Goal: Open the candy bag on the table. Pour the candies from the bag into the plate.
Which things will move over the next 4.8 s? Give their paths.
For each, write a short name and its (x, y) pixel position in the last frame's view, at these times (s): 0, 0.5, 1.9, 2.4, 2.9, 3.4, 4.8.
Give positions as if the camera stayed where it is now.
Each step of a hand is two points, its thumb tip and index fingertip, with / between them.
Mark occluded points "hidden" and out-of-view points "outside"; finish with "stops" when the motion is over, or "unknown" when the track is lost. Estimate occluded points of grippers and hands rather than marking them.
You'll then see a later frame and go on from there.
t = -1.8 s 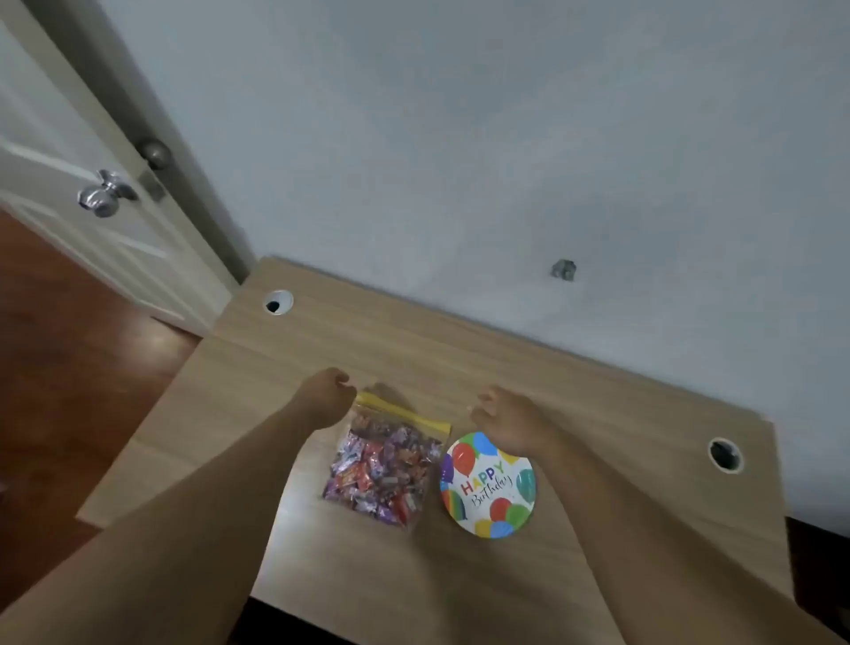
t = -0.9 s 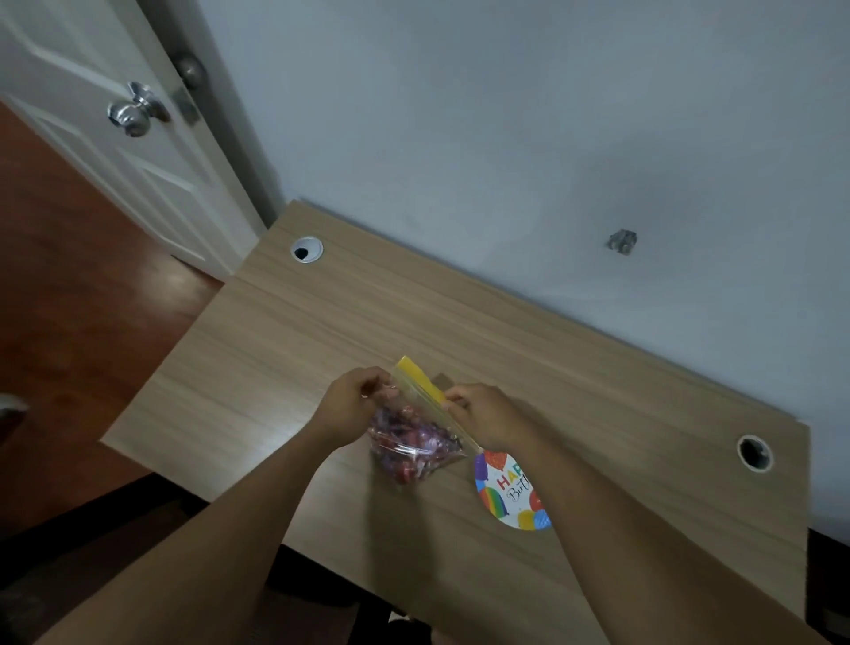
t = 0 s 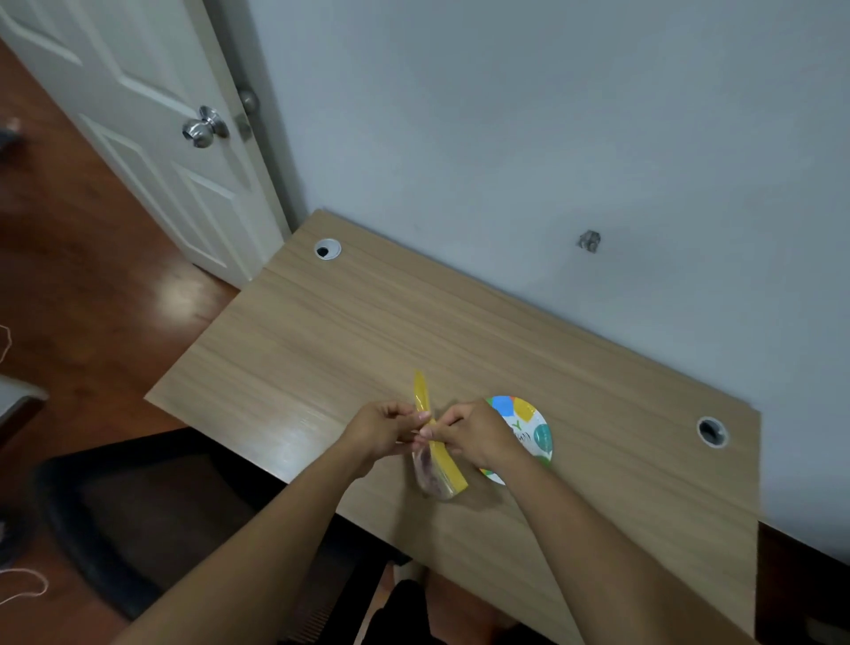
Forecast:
clear candy bag with yellow zip seal: (436, 450) (448, 452) (496, 413) (517, 408) (502, 465) (502, 487) (509, 497)
left hand: (429, 418)/(422, 420) (435, 431)/(430, 435) (463, 411)/(484, 388) (492, 402)/(511, 389) (494, 439)/(501, 447) (499, 459)/(500, 458) (506, 483)/(495, 497)
right hand: (421, 435)/(438, 436) (450, 428)/(467, 437) (501, 363)/(519, 371) (589, 373)/(530, 398) (514, 444)/(501, 452) (514, 478)/(506, 480) (519, 492)/(520, 499)

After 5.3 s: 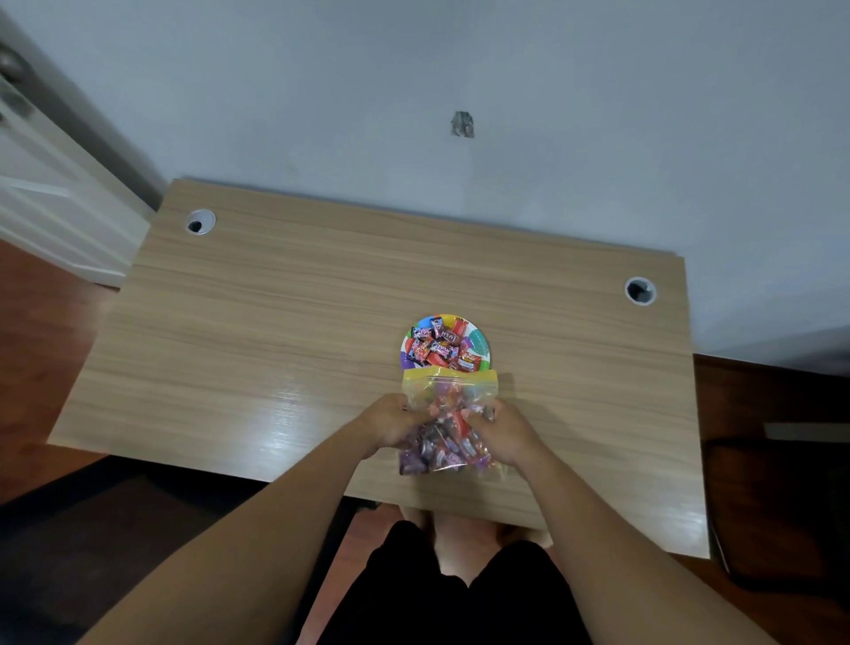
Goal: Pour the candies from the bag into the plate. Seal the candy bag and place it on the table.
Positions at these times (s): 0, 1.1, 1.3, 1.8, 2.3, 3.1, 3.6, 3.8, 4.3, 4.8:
clear candy bag with yellow zip seal: (448, 422) (447, 412) (448, 414) (453, 405) (454, 364) (432, 262) (420, 266) (407, 272) (402, 286) (393, 293)
left hand: (440, 407)/(433, 419) (436, 404)/(430, 408) (438, 404)/(432, 410) (435, 379)/(437, 374) (410, 343)/(419, 344) (384, 211)/(382, 214) (384, 222)/(386, 219) (369, 223)/(366, 221) (360, 236)/(358, 240) (332, 247)/(334, 253)
right hand: (464, 410)/(469, 412) (460, 411)/(470, 411) (464, 408)/(471, 410) (471, 394)/(472, 399) (487, 372)/(488, 371) (474, 267)/(474, 266) (398, 227)/(412, 233) (392, 230)/(403, 240) (361, 249)/(385, 257) (342, 259)/(373, 271)

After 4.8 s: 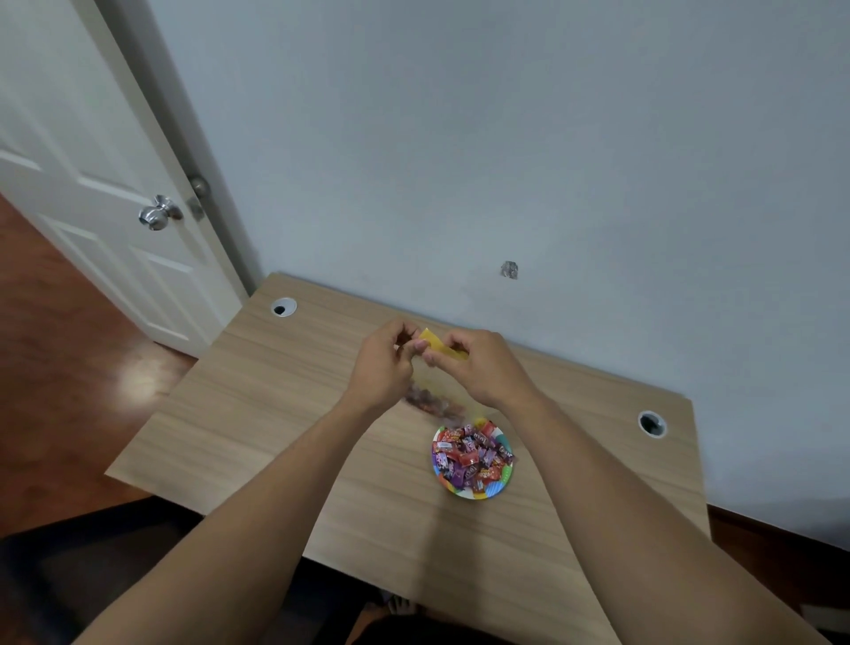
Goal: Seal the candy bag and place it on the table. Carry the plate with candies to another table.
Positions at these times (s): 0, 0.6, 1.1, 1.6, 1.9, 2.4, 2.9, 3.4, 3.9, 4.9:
clear candy bag with yellow zip seal: (441, 387) (392, 366) (377, 385) (380, 393) (383, 409) (370, 443) (372, 421) stops
colorful birthday paper plate: (473, 457) (473, 457) (473, 457) (473, 457) (473, 457) (473, 457) (473, 457) (473, 457) (472, 456) (505, 453)
left hand: (415, 342)/(416, 347) (343, 322)/(345, 330) (323, 337)/(325, 349) (323, 359)/(328, 368) (321, 378)/(325, 387) (312, 408)/(313, 415) (315, 390)/(317, 384) (412, 421)/(413, 420) (429, 445)/(433, 447) (460, 439)/(460, 440)
right hand: (425, 351)/(443, 364) (420, 366)/(436, 374) (411, 381)/(441, 389) (428, 389)/(446, 388) (424, 401)/(448, 391) (415, 435)/(425, 433) (451, 435)/(443, 434) (522, 451)/(523, 455) (512, 462)/(511, 461) (554, 462)/(550, 466)

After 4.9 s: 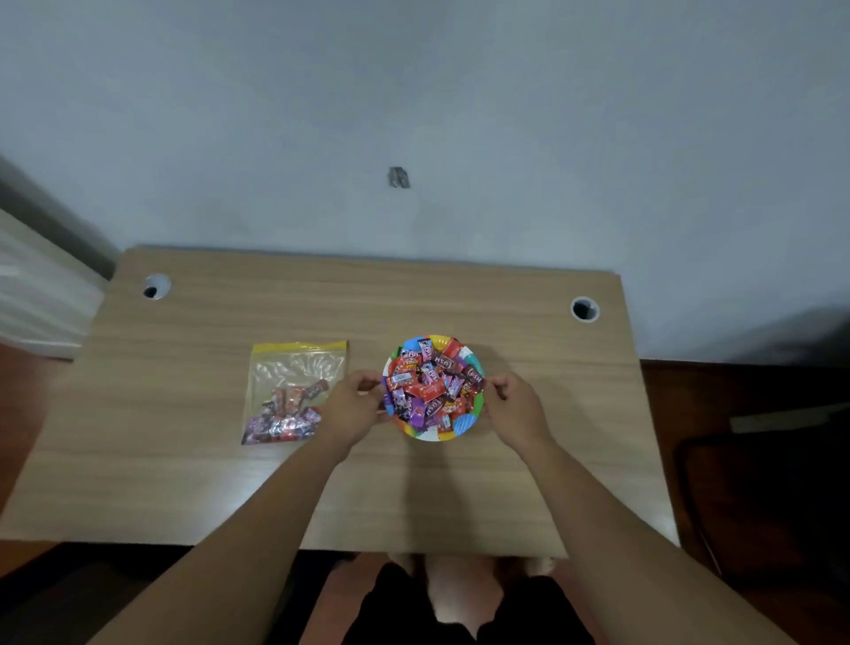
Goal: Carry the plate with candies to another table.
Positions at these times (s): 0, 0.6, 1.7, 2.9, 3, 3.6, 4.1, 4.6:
colorful birthday paper plate: (434, 388) (523, 390) outside outside outside outside outside outside
left hand: (381, 388)/(384, 388) (467, 375)/(473, 376) outside outside outside outside outside outside
right hand: (485, 383)/(482, 389) (582, 407)/(580, 412) outside outside outside outside outside outside

